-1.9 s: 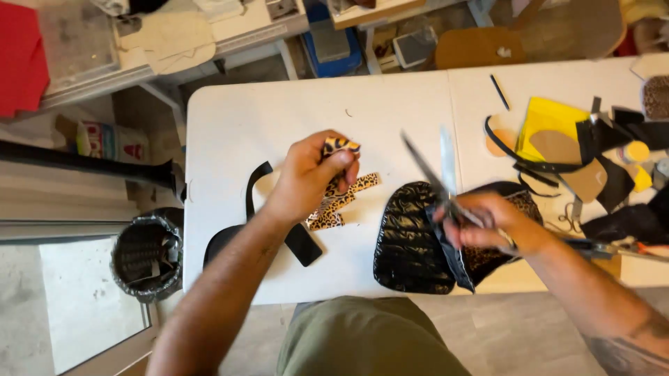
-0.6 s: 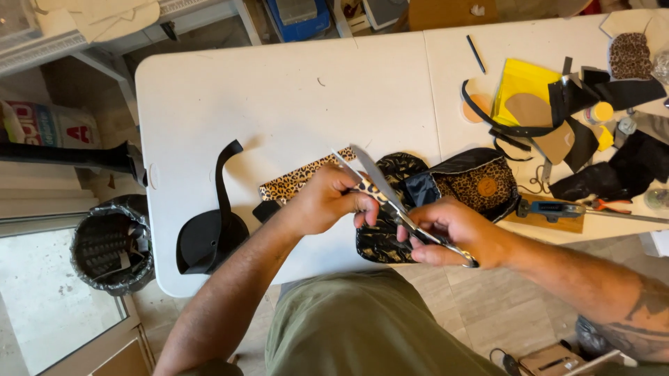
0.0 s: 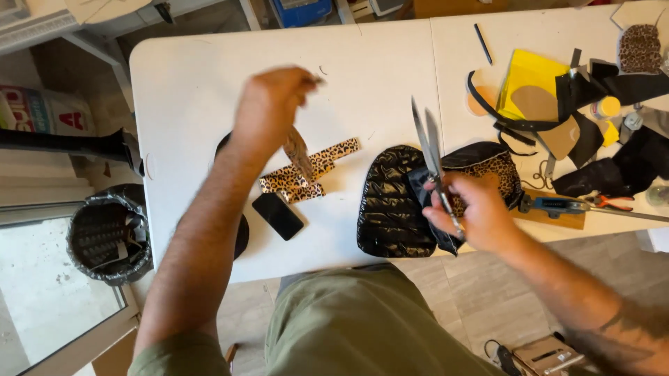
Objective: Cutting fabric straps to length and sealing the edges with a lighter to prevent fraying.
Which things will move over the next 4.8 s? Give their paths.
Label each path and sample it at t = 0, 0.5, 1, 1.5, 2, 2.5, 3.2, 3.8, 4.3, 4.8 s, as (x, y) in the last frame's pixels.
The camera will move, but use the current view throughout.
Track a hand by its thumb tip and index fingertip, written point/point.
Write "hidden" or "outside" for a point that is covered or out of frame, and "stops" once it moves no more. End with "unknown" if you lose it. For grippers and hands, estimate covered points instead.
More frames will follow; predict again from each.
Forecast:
large metal scissors: (436, 178) (348, 238) (343, 233) (367, 228) (367, 228) (367, 228) (367, 228) (367, 228) (367, 228) (335, 230)
short leopard-print strap: (305, 192) (305, 192) (292, 193) (359, 227) (367, 262) (376, 273) (374, 216) (368, 210) (347, 215) (307, 197)
long leopard-print strap: (298, 157) (266, 132) stops
left hand: (304, 92)/(318, 86) (318, 144)/(320, 147) (326, 190)/(324, 194) (359, 219)/(366, 227) (347, 254)/(375, 238) (356, 269)/(364, 270) (360, 222)/(360, 215) (356, 212)/(354, 201) (340, 216)/(330, 186) (303, 204)/(304, 193)
right hand: (423, 216)/(427, 200) (363, 263)/(358, 238) (348, 242)/(351, 240) (368, 229)/(364, 239) (378, 266)/(376, 261) (399, 278)/(399, 281) (377, 226)/(380, 219) (369, 224)/(379, 218) (353, 217)/(358, 215) (347, 240)/(348, 234)

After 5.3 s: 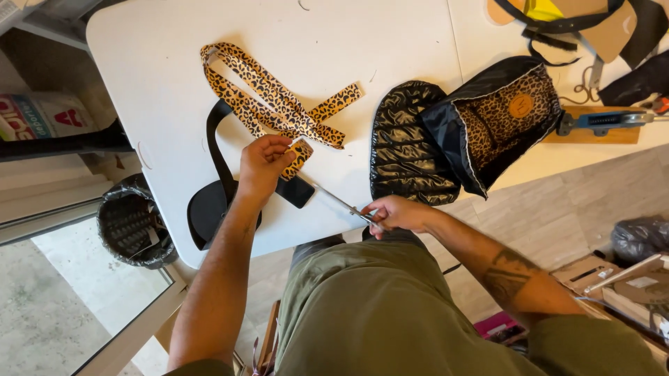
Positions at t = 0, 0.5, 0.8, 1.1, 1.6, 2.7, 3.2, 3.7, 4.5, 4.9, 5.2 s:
large metal scissors: (353, 210) (351, 184) (347, 181) (344, 187) (340, 188) (411, 166) stops
short leopard-print strap: (297, 159) (319, 159) (322, 160) (316, 157) (321, 167) hidden (516, 260) (567, 205) (580, 170) (572, 159) (444, 158)
left hand: (296, 154)/(291, 143) (312, 155)/(302, 151) (317, 157)/(301, 156) (312, 156)/(291, 159) (321, 173)/(298, 171) (333, 169)/(339, 173) (513, 252)/(521, 241) (565, 211)/(565, 204) (587, 167)/(581, 167) (569, 148)/(560, 154) (444, 145)/(444, 138)
right hand: (375, 230)/(361, 218) (347, 217)/(348, 209) (346, 211)/(350, 204) (349, 213)/(351, 208) (347, 212)/(350, 206) (404, 241)/(409, 229) (501, 261)/(508, 258) (622, 220)/(626, 216) outside unknown

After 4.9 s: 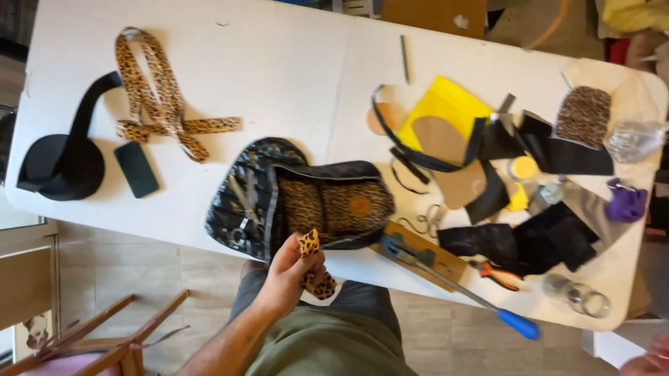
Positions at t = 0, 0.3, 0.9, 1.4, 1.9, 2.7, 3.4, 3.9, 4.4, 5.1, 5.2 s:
black and red torch lighter: (538, 293) (456, 304) (200, 178) (195, 137) (192, 130) (176, 128) (169, 126) (177, 129) (186, 155) (190, 151) (201, 149)
short leopard-print strap: (315, 263) (222, 209) (173, 140) (162, 141) (161, 136) (162, 142) (158, 144) (156, 140) (146, 124) (173, 148) (169, 143)
left hand: (315, 252)/(309, 255) (229, 198)/(231, 192) (168, 143)/(165, 139) (168, 129)/(163, 134) (170, 128)/(166, 131) (167, 135)/(162, 134) (165, 135)/(160, 135) (161, 133)/(155, 133) (153, 113)/(141, 121) (175, 151)/(172, 150) (171, 140)/(167, 140)

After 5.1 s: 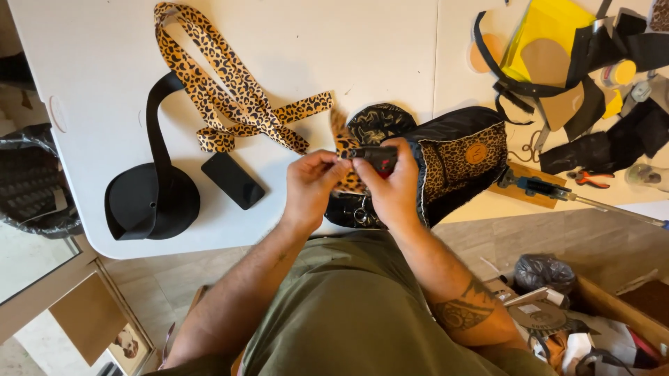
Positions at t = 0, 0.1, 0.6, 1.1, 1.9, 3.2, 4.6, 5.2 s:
black and red torch lighter: (378, 158) (393, 153) (343, 199) (345, 189) (355, 181) (343, 192) (371, 158) (358, 122)
short leopard-print strap: (346, 157) (335, 152) (318, 133) (315, 130) (311, 131) (309, 131) outside outside
left hand: (351, 160)/(345, 160) (337, 148)/(331, 149) (329, 140)/(315, 143) (333, 141)/(319, 147) (329, 143)/(316, 149) (327, 144)/(315, 149) (319, 117)/(313, 105) (317, 113)/(308, 109)
right hand: (346, 160)/(373, 155) (365, 155)/(379, 150) (334, 218)/(340, 204) (337, 204)/(340, 194) (347, 196)/(348, 191) (336, 208)/(339, 200) (370, 164)/(367, 173) (365, 117)/(352, 132)

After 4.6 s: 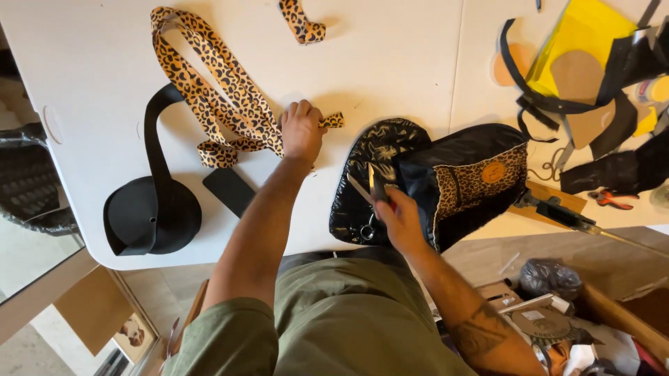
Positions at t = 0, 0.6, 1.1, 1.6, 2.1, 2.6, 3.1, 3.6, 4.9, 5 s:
black and red torch lighter: (378, 190) (366, 144) (358, 145) (358, 146) (362, 142) (361, 143) (360, 148) (362, 145) (364, 137) (363, 134)
long leopard-print strap: (214, 78) (214, 82) (216, 87) (215, 88) (216, 91) (217, 93) (218, 93) (219, 94) (229, 101) (229, 100)
left hand: (325, 132)/(318, 121) (322, 129)/(313, 126) (316, 124)/(315, 135) (317, 122)/(315, 135) (319, 123)/(316, 137) (319, 123)/(315, 138) (319, 123)/(316, 138) (318, 122)/(316, 137) (333, 133)/(323, 121) (334, 133)/(323, 121)
right hand: (377, 197)/(373, 205) (374, 140)/(358, 155) (366, 138)/(352, 153) (366, 139)/(351, 154) (370, 137)/(356, 152) (369, 139)/(356, 153) (368, 141)/(354, 158) (369, 139)/(355, 155) (372, 131)/(358, 147) (371, 129)/(357, 145)

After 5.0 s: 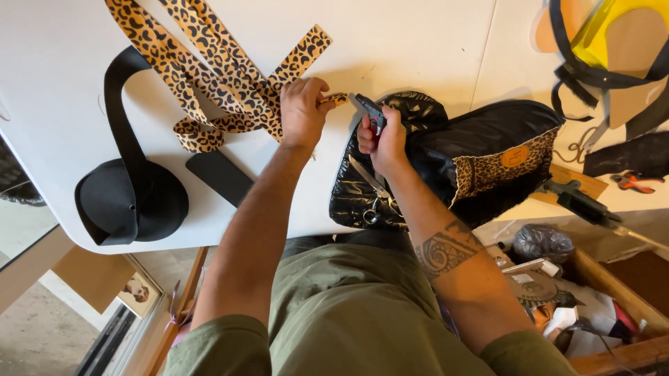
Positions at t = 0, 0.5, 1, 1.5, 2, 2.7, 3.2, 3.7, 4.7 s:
black and red torch lighter: (372, 112) (366, 112) (365, 111) (366, 114) (366, 116) (365, 114) (377, 113) (347, 176) (328, 180)
long leopard-print strap: (211, 65) (213, 66) (213, 67) (214, 70) (214, 72) (216, 73) (212, 73) (210, 73) (217, 85)
left hand: (337, 108)/(325, 94) (338, 106)/(325, 103) (339, 105)/(326, 103) (339, 106)/(325, 104) (339, 105)/(323, 102) (339, 105)/(324, 103) (330, 83)/(321, 65) (301, 143)/(300, 147) (296, 136)/(291, 151)
right hand: (382, 106)/(365, 124) (376, 106)/(361, 124) (375, 105)/(359, 123) (377, 109)/(361, 128) (377, 111)/(362, 130) (376, 107)/(360, 127) (393, 108)/(370, 131) (352, 180)/(348, 185) (324, 190)/(333, 178)

